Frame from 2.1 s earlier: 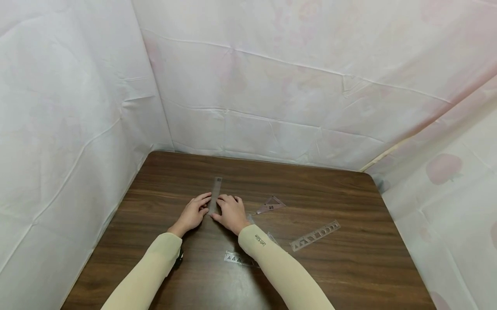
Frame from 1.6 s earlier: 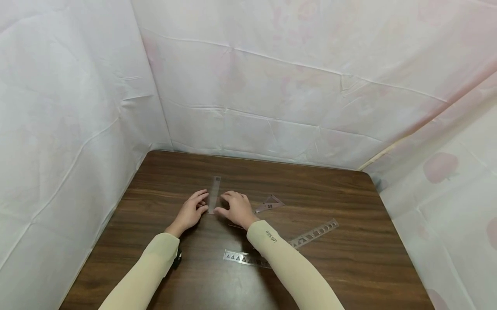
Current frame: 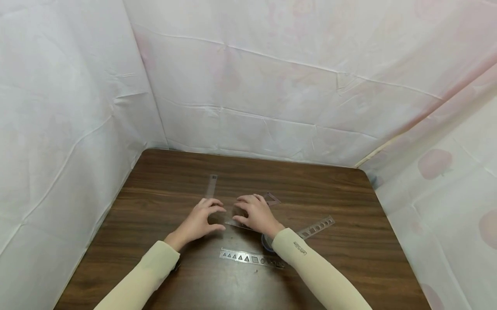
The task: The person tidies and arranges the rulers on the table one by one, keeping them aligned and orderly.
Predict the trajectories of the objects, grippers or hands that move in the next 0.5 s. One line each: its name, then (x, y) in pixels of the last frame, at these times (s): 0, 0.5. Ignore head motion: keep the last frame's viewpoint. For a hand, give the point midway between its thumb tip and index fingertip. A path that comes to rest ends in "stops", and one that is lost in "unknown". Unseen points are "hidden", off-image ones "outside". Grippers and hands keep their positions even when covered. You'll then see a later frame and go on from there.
left hand: (223, 222) (224, 235)
right hand: (232, 213) (239, 228)

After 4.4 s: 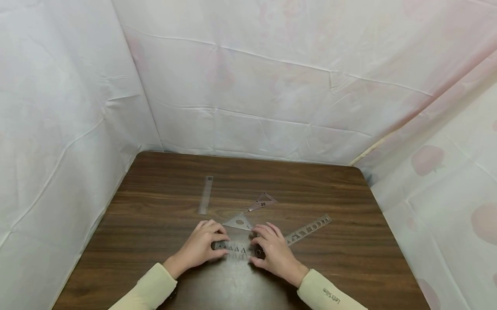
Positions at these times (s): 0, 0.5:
left hand: (228, 250) (224, 241)

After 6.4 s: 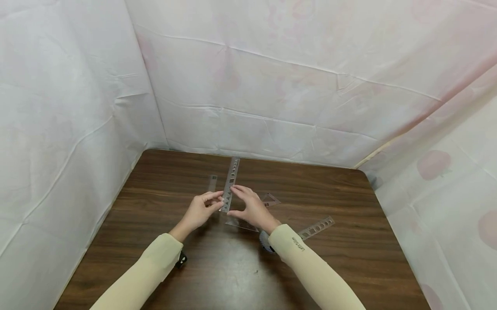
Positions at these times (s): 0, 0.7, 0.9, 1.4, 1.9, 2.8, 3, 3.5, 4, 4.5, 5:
clear stencil ruler with triangle cutouts: (231, 184) (226, 191) (225, 195) (226, 195) (225, 194) (222, 191) stops
left hand: (222, 199) (218, 205) (218, 206) (220, 211) (219, 212) (216, 209) stops
right hand: (227, 201) (223, 206) (223, 207) (223, 208) (222, 209) (218, 206) (218, 206) unknown

